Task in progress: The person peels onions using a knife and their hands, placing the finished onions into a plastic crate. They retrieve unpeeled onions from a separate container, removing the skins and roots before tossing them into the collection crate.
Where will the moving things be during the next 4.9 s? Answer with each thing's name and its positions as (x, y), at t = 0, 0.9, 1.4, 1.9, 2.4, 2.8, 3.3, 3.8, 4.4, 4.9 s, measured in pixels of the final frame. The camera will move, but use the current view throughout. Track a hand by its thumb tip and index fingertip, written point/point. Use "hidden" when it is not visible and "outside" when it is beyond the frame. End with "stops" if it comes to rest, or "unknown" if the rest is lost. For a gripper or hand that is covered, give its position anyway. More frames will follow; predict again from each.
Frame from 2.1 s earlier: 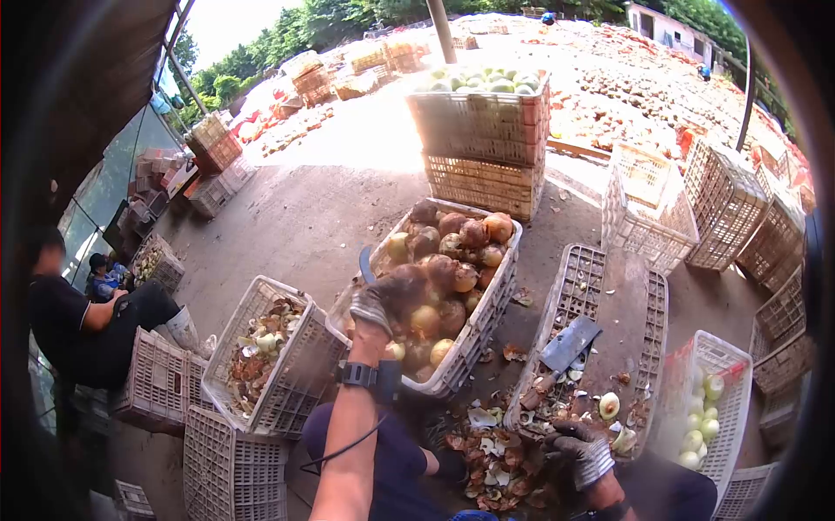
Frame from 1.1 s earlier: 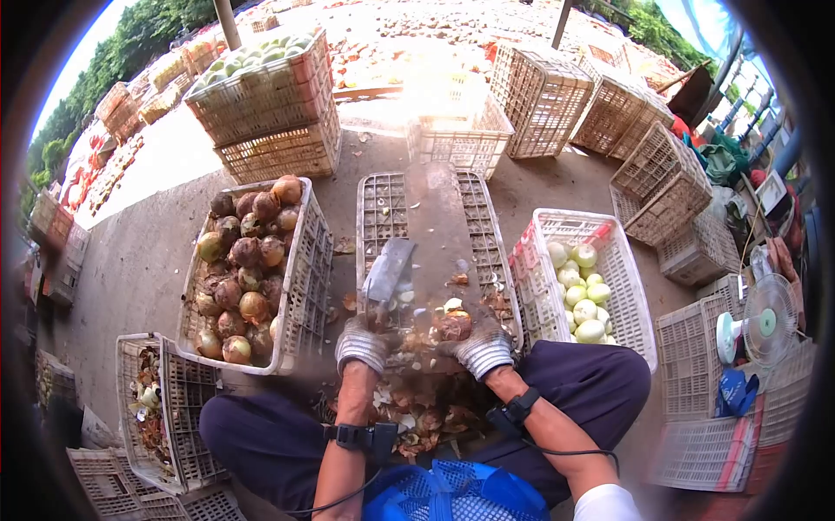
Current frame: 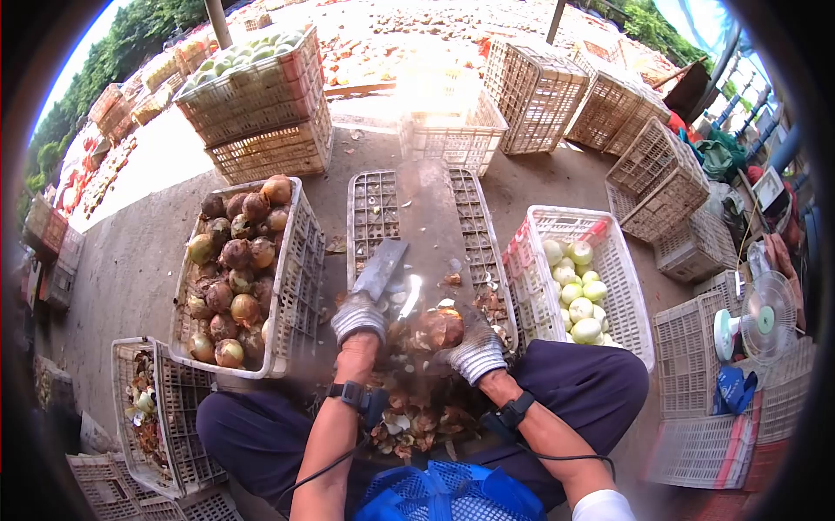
onion: (440, 327) (446, 323) (448, 327) (463, 324) (463, 328) (461, 331) (459, 323) (453, 325) (462, 307) (464, 303)
cleaver with wooden handle: (377, 274) (423, 322) (440, 299) (428, 309) (424, 328) (431, 328) (428, 321) (414, 281) (378, 270) (378, 273)
small curved knife: (411, 297) (411, 297) (411, 297) (411, 297) (411, 297) (411, 297) (411, 297) (411, 297) (411, 297) (402, 321)
left hand: (373, 308)/(364, 300) (421, 384)/(413, 373) (436, 352)/(431, 336) (418, 367)/(416, 362) (421, 378)/(410, 368) (429, 377)/(420, 374) (437, 382)/(431, 364) (407, 336)/(395, 320) (389, 316)/(387, 305) (404, 337)/(395, 323)
right hand: (430, 359)/(454, 308) (441, 336)/(451, 313) (443, 346)/(456, 308) (464, 347)/(477, 298) (463, 352)/(476, 307) (459, 358)/(473, 309) (465, 332)/(477, 317) (462, 349)/(450, 307) (456, 330)/(468, 287) (453, 330)/(469, 285)

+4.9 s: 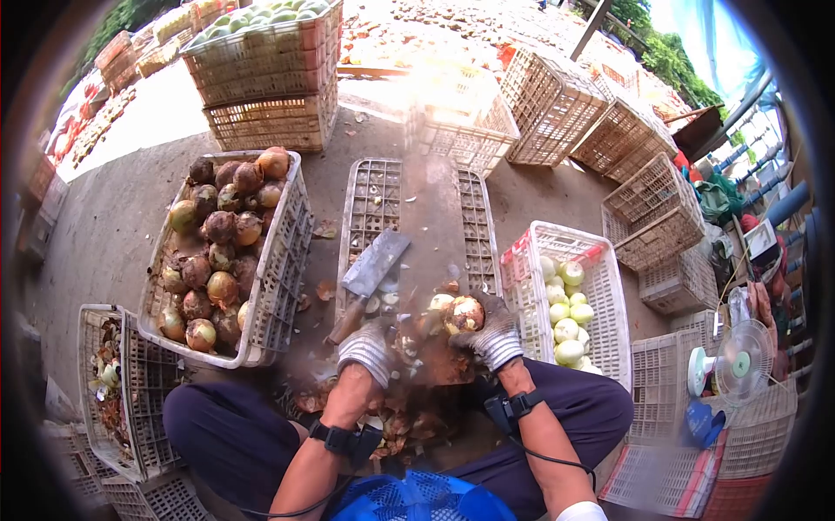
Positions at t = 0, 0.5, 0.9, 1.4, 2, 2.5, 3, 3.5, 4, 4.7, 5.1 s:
onion: (465, 315) (464, 314) (461, 311) (459, 319) (457, 336) (457, 333) (459, 319) (463, 312) (458, 308) (459, 312) (459, 303)
small curved knife: (395, 326) (437, 334) (441, 333) (442, 334) (442, 358) (441, 345) (449, 333) (449, 324) (444, 323) (449, 331) (448, 318)
left hand: (397, 343)/(388, 327) (429, 373)/(417, 359) (431, 361)/(426, 353) (431, 372)/(426, 366) (425, 402)/(419, 390) (423, 395)/(421, 383) (437, 375)/(432, 370) (428, 358)/(424, 358) (442, 376)/(438, 373) (428, 389)/(427, 379) (431, 348)/(428, 345)
right hand: (450, 342)/(471, 296) (447, 340)/(471, 293) (447, 332)/(466, 288) (454, 325)/(473, 285) (451, 361)/(461, 325) (454, 360)/(462, 324) (460, 329)/(462, 293) (462, 326)/(460, 288) (453, 316)/(452, 291) (458, 328)/(457, 292) (460, 325)/(453, 290)

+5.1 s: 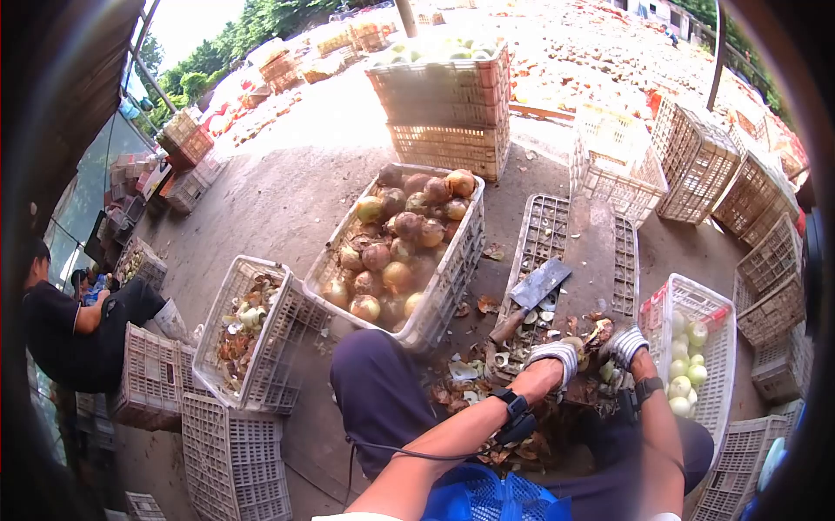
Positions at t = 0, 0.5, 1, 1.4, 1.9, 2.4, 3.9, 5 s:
onion: (599, 333) (595, 344) (592, 346) (589, 346) (591, 348) (590, 351) (631, 343) (558, 371)
small curved knife: (588, 341) (587, 352) (580, 358) (577, 360) (570, 357) (573, 316) (513, 352) (530, 334)
left hand: (569, 362)/(567, 360) (583, 387)/(583, 393) (566, 368)/(556, 366) (555, 382)/(550, 379) (574, 378)/(575, 371) (576, 355)/(570, 347) (514, 391)/(518, 385) (545, 387)/(547, 353)
right hand: (595, 353)/(596, 321) (593, 354)/(595, 326) (592, 355)/(597, 350) (594, 350)/(601, 346) (591, 358)/(600, 352) (595, 360)/(599, 334) (640, 354)/(638, 334) (547, 394)/(564, 342)

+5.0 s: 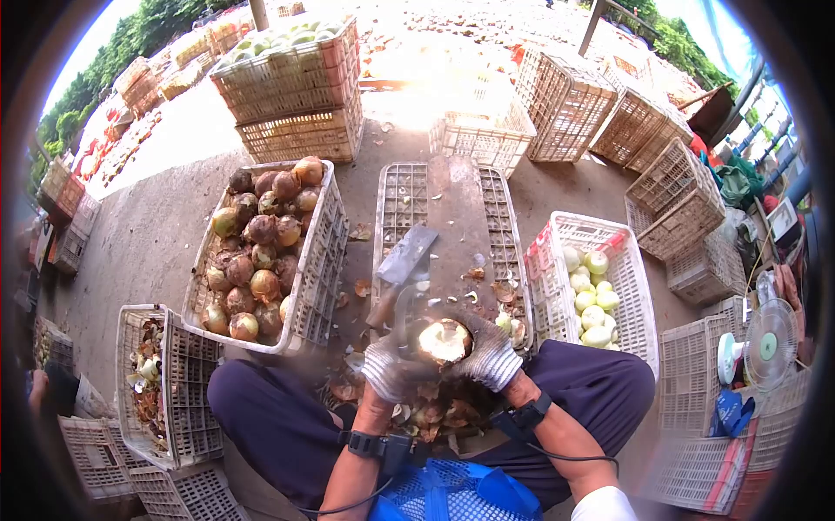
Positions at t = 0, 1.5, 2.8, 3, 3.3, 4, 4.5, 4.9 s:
onion: (444, 343) (461, 336) (457, 332) (456, 332) (455, 335) (454, 338) (460, 335) (467, 322)
small curved knife: (401, 313) (432, 320) (440, 351) (440, 353) (442, 352) (425, 347) (428, 340) (424, 330)
left hand: (434, 363)/(425, 327) (444, 362)/(436, 330) (439, 385)/(433, 370) (440, 385)/(435, 375) (444, 381)/(437, 375) (441, 378)/(436, 365) (435, 379)/(430, 353) (447, 369)/(448, 346)
right hand: (441, 368)/(442, 311) (471, 361)/(484, 324) (448, 352)/(462, 326) (448, 351)/(462, 326) (451, 350)/(468, 325) (467, 343)/(469, 319) (467, 348)/(482, 314) (499, 319)/(501, 306)

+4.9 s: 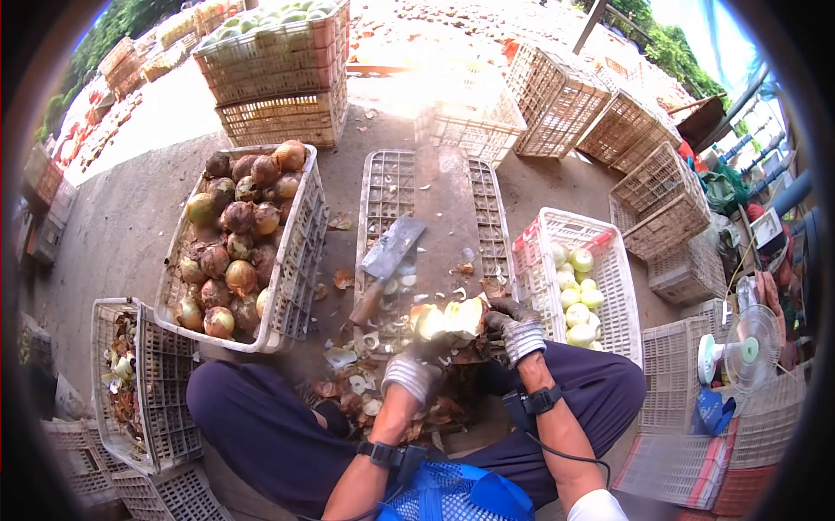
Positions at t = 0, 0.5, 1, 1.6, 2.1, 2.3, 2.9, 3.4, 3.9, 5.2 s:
onion: (457, 320) (475, 318) (451, 343) (443, 347) (451, 345) (451, 344) (448, 344) (447, 348) (454, 349) (450, 356)
small curved knife: (412, 328) (416, 320) (409, 327) (402, 328) (395, 328) (391, 328) (425, 319) (375, 311) (337, 315) (88, 366)
pale yellow onion chunk: (425, 320) (431, 321) (410, 328) stops
large piece of onion peel: hidden hidden hidden hidden hidden hidden hidden (423, 330) (398, 324) hidden
left hand: (437, 369)/(437, 345) (441, 363)/(442, 354) (436, 369)/(438, 365) (422, 374)/(422, 363) (416, 367)/(418, 356) (421, 372)/(421, 360) (422, 363)/(421, 350) (393, 361)/(400, 355) (368, 345)/(385, 342) (129, 391)/(126, 377)
right hand: (489, 317)/(491, 304) (478, 324)/(487, 307) (454, 355)/(463, 323) (449, 365)/(454, 326) (464, 363)/(458, 324) (465, 358)/(457, 325) (456, 335)/(450, 334) (443, 368)/(451, 318) (456, 362)/(452, 332) (444, 379)/(449, 328)

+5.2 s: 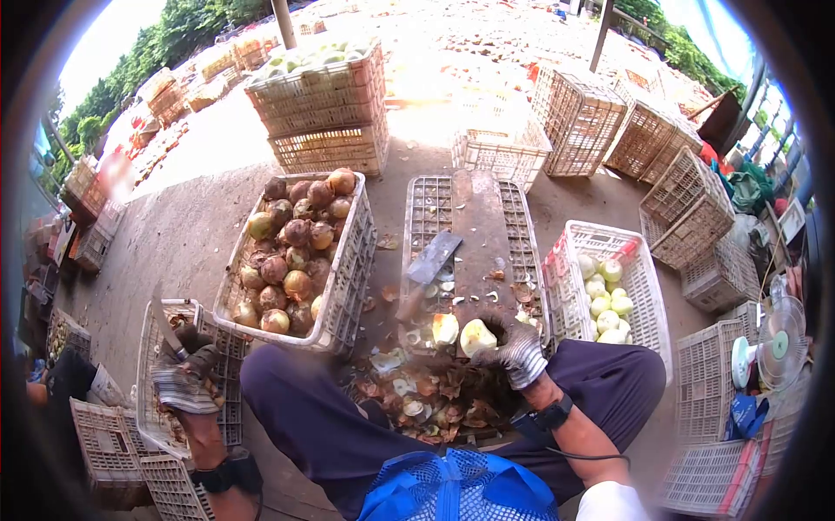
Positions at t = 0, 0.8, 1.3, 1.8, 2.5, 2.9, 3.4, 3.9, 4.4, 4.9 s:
small curved knife: (163, 320) (426, 316) (424, 319) (481, 348) (474, 345) (466, 352) (455, 349) (440, 348) (476, 352) (431, 340)
left hand: (199, 343)/(197, 336) (444, 349)/(447, 340) (449, 349)/(450, 345) (465, 376)/(464, 363) (466, 374)/(452, 363) (452, 375)/(448, 374) (456, 371)/(446, 365) (446, 374)/(429, 367) (460, 380)/(454, 365) (438, 372)/(427, 369)
right hand: (472, 357)/(478, 316) (492, 357)/(484, 333) (476, 368)/(469, 342) (480, 353)/(493, 327) (484, 350)/(494, 326) (476, 342)/(488, 327) (482, 353)/(493, 324) (482, 346)/(492, 321) (482, 357)/(485, 334) (485, 363)/(489, 337)

